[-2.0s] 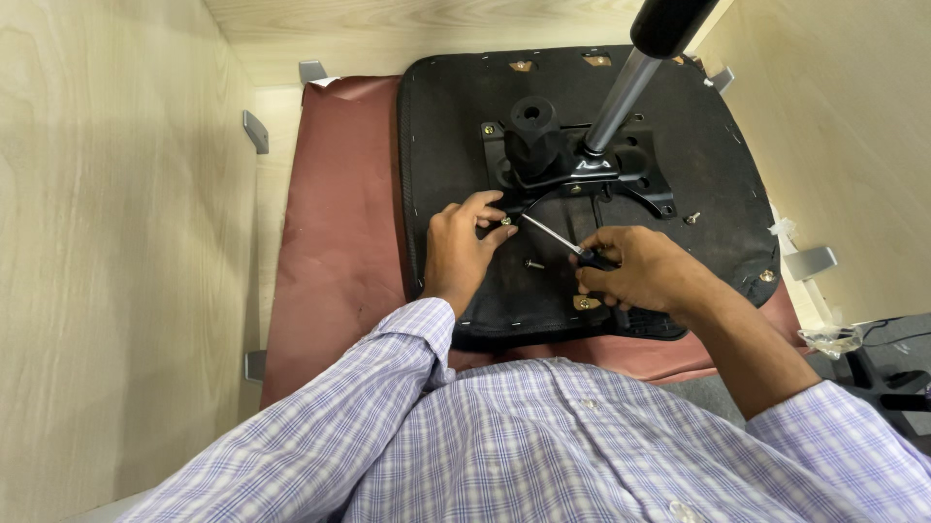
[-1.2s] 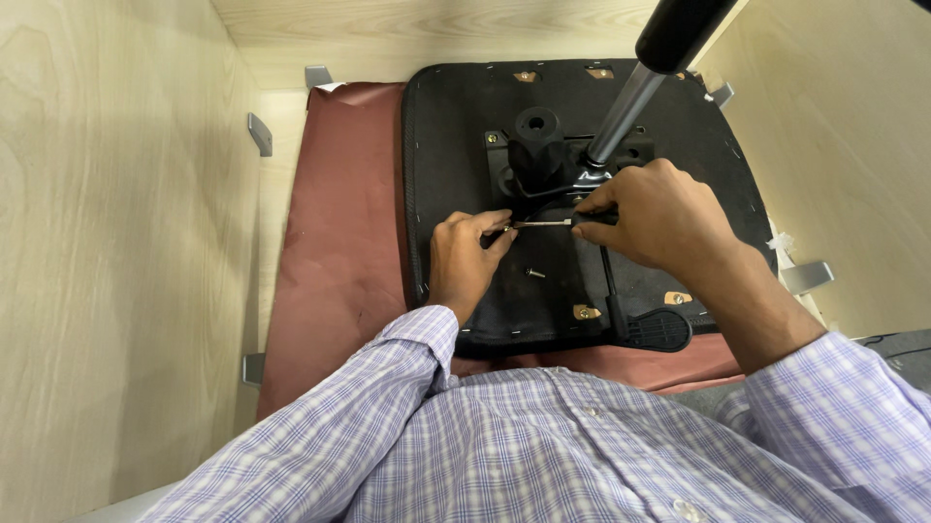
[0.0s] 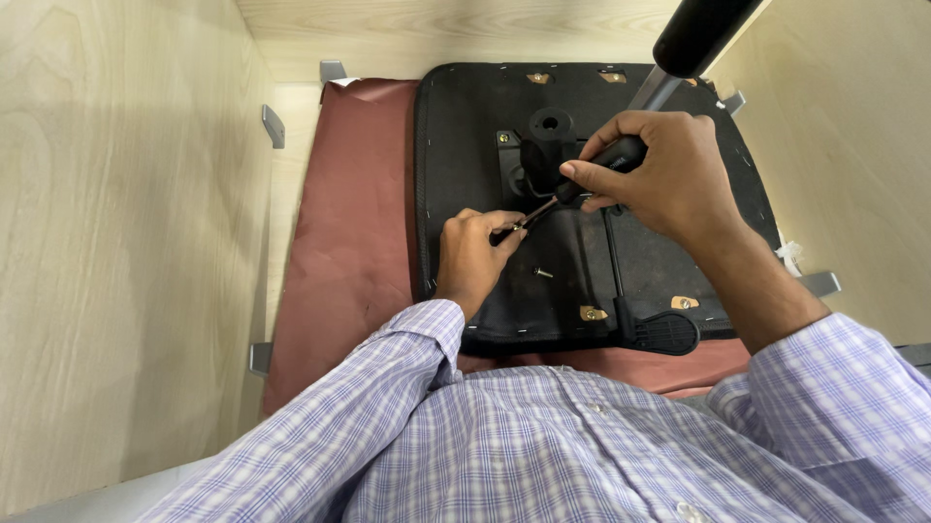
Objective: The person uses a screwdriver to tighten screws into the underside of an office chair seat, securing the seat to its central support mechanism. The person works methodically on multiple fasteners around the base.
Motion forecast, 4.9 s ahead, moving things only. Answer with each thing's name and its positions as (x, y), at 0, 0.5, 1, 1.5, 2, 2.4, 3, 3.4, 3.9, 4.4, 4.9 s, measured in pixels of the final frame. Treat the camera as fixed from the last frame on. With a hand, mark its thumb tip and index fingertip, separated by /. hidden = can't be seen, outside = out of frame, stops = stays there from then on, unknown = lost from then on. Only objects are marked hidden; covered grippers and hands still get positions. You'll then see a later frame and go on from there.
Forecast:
black-handled screwdriver: (579, 183) (561, 169) (563, 164) (567, 168) (563, 168) (556, 177) (562, 177) (557, 169) (561, 171) (573, 180) (623, 176)
brass screw: (518, 227) (516, 227) (516, 227) (521, 230) (517, 226) (516, 229) (517, 230) (516, 229) (517, 229) (519, 229) (516, 205)
left hand: (521, 233)/(519, 216) (521, 232)/(518, 213) (522, 232)/(513, 204) (524, 234)/(514, 195) (520, 230)/(511, 189) (522, 234)/(500, 190) (525, 237)/(502, 190) (519, 234)/(508, 187) (515, 234)/(508, 183) (518, 233)/(506, 185) (496, 222)/(492, 187)
right hand: (570, 171)/(589, 165) (576, 152)/(571, 123) (562, 140)/(601, 119) (560, 149)/(593, 112) (575, 152)/(574, 116) (548, 148)/(595, 139) (560, 154)/(598, 130) (564, 163)/(566, 120) (570, 168)/(569, 124) (567, 179)/(586, 160) (628, 157)/(644, 146)

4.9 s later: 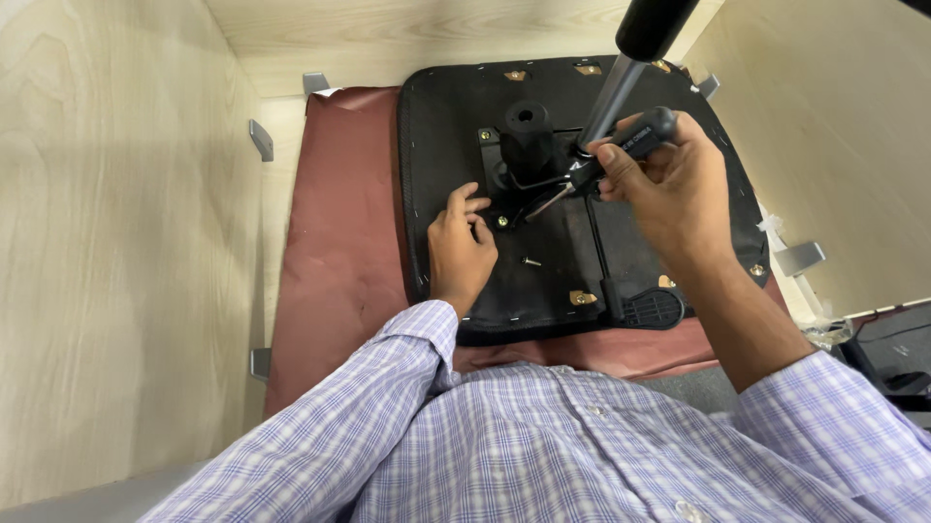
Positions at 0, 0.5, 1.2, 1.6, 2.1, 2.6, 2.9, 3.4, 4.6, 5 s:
black-handled screwdriver: (598, 164) (650, 195) (727, 196) (745, 155) (689, 145) stops
brass screw: (532, 261) (531, 254) (627, 212) hidden hidden hidden hidden hidden hidden hidden
left hand: (481, 219)/(474, 184) (524, 256)/(521, 247) (613, 209)/(604, 200) (628, 209)/(619, 212) (632, 197)/(623, 198) (635, 178)/(618, 193) (631, 174)/(613, 190) (636, 174)/(619, 192) stops
right hand: (601, 145)/(616, 133) (711, 190)/(683, 208) (791, 212)/(758, 209) (803, 150)/(775, 158) (653, 181)/(683, 168) (662, 192)/(691, 177) (658, 184)/(684, 173) (670, 172)/(680, 169) (661, 178)/(685, 169) (655, 182)/(687, 176)

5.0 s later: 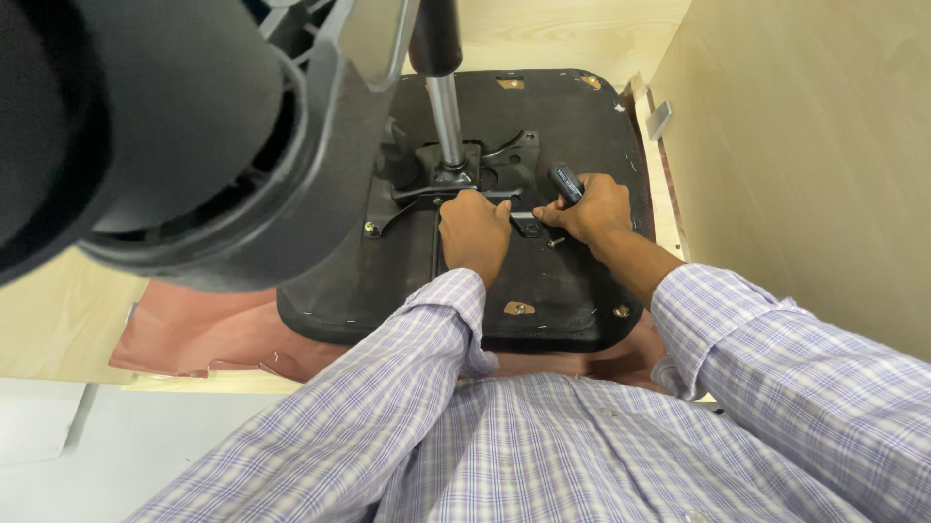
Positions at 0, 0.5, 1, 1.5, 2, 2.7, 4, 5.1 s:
black-handled screwdriver: (570, 186) (573, 185) (579, 188) (570, 185) (573, 177) (571, 168) (570, 177) (586, 176)
brass screw: hidden hidden hidden (534, 212) (534, 216) (535, 217) (550, 214) (577, 223)
left hand: (508, 204)/(495, 220) (508, 205)/(496, 222) (529, 211)/(508, 221) (535, 218)/(533, 203) (534, 217)/(532, 196) (535, 213)/(534, 194) (543, 232)/(539, 220) (532, 229)/(530, 235)
right hand: (536, 215)/(566, 212) (539, 221)/(565, 213) (542, 221)/(570, 215) (541, 218)/(565, 213) (547, 211)/(565, 202) (544, 205)/(569, 197) (538, 206)/(570, 204) (547, 214)/(573, 193)

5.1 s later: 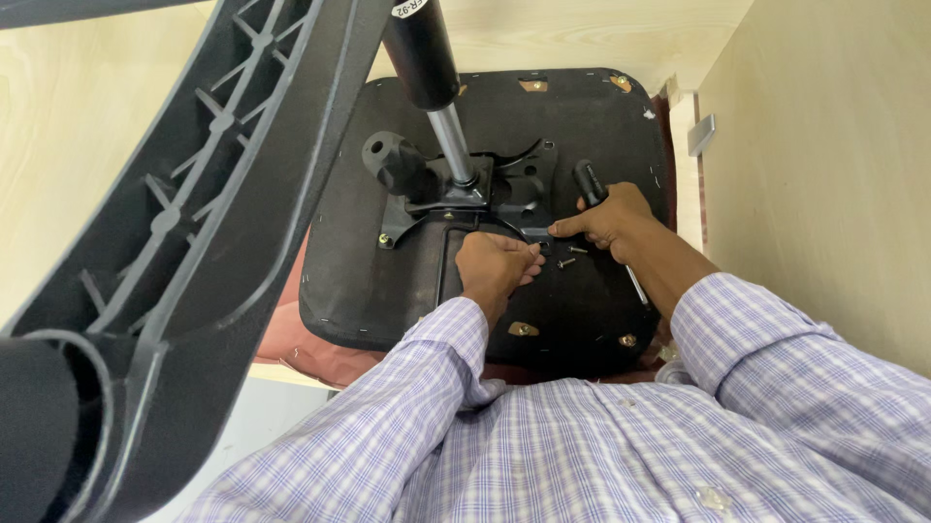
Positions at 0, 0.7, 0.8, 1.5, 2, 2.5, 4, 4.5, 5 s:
black-handled screwdriver: (596, 195) (590, 195) (586, 193) (629, 174) (624, 173) (619, 174) (611, 180) stops
left hand: (535, 248)/(534, 254) (529, 246)/(527, 267) (527, 245)/(528, 267) (523, 248)/(515, 262) (530, 237)/(522, 251) (530, 241)/(526, 251) (524, 252)/(519, 263) (523, 251)/(517, 261) (532, 254)/(528, 261)
right hand: (554, 232)/(582, 211) (549, 237)/(582, 224) (549, 238)/(579, 224) (597, 201)/(626, 204) (599, 193)/(624, 198) (596, 196)/(624, 199) (587, 203)/(613, 207) stops

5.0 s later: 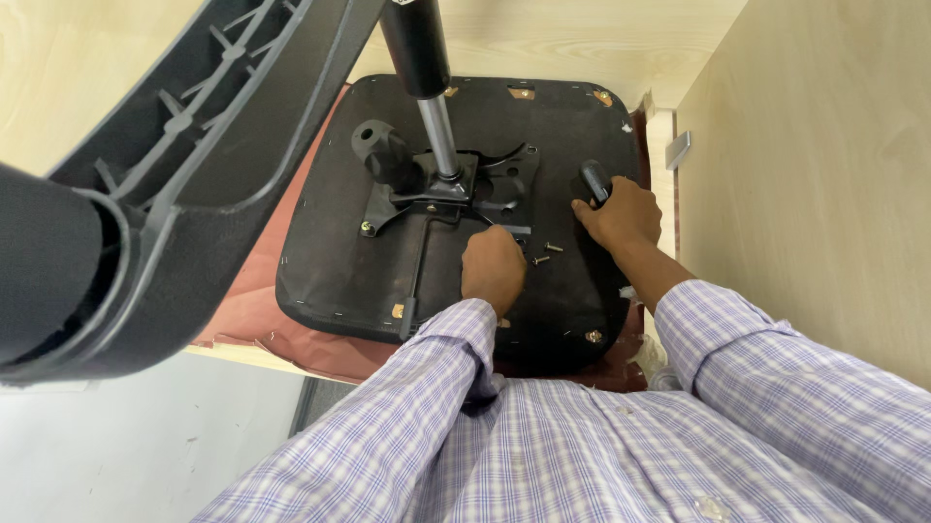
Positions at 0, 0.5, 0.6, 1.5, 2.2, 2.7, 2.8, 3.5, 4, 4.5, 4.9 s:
black-handled screwdriver: (598, 185) (598, 184) (599, 185) (596, 186) (596, 189) (557, 184) (555, 183) (570, 198) (548, 208) (552, 237) (556, 228)
brass screw: (541, 259) (541, 259) (541, 259) (516, 244) (525, 244) (519, 239) (517, 238) (509, 231) stops
left hand: (515, 248)/(511, 255) (518, 236)/(503, 250) (540, 251)/(519, 246) (517, 245)/(515, 226) (522, 243)/(527, 235) (526, 252)/(524, 249) (528, 250)/(525, 239) (512, 235)/(503, 222) (512, 225)/(503, 219) stops
right hand: (574, 208)/(601, 210) (574, 207)/(601, 208) (576, 207)/(603, 210) (573, 208)/(599, 214) (572, 210)/(598, 216) (528, 218)/(554, 209) (528, 224)/(555, 212) (532, 215)/(552, 202) (527, 271)/(559, 211) (522, 259)/(559, 230) (522, 255)/(570, 228)

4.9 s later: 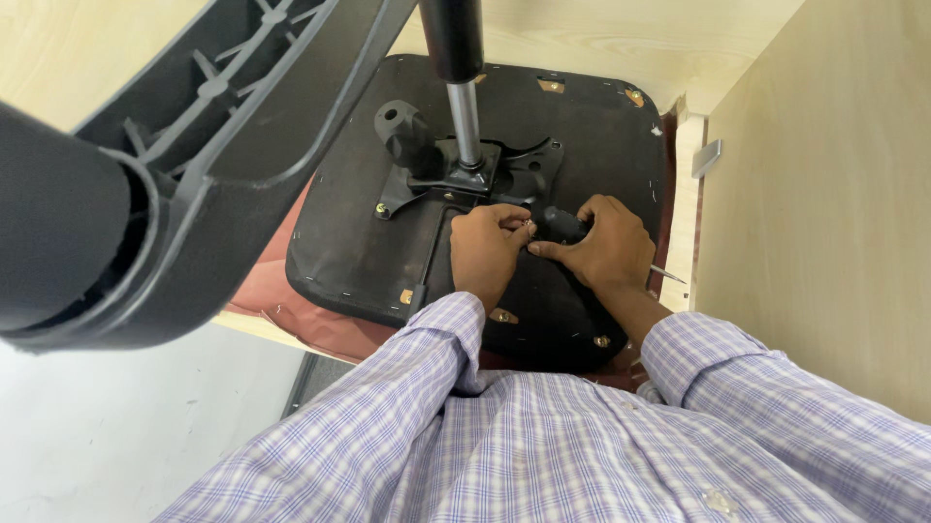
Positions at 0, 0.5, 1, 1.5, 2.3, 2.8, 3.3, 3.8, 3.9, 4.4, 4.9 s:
black-handled screwdriver: (572, 230) (577, 224) (580, 226) (579, 226) (579, 229) (582, 232) (661, 156) (619, 145) (614, 143) (592, 160) (585, 164)
brass screw: (531, 227) (535, 227) (537, 249) (540, 242) (533, 242) (540, 240) stops
left hand: (530, 227)/(525, 213) (534, 234)/(530, 222) (539, 239)/(533, 226) (542, 241)/(539, 233) (534, 238)/(535, 225) (539, 245)/(543, 234) (547, 239)/(546, 220) (544, 241)/(545, 227) stops
right hand: (533, 253)/(586, 231) (534, 254)/(592, 228) (535, 258)/(592, 228) (537, 256)/(592, 227) (537, 261)/(591, 232) (542, 266)/(595, 229) (631, 116)/(631, 135) (613, 123)/(616, 114) (607, 122)/(611, 112) (575, 144)/(591, 139) (556, 150)/(594, 132)

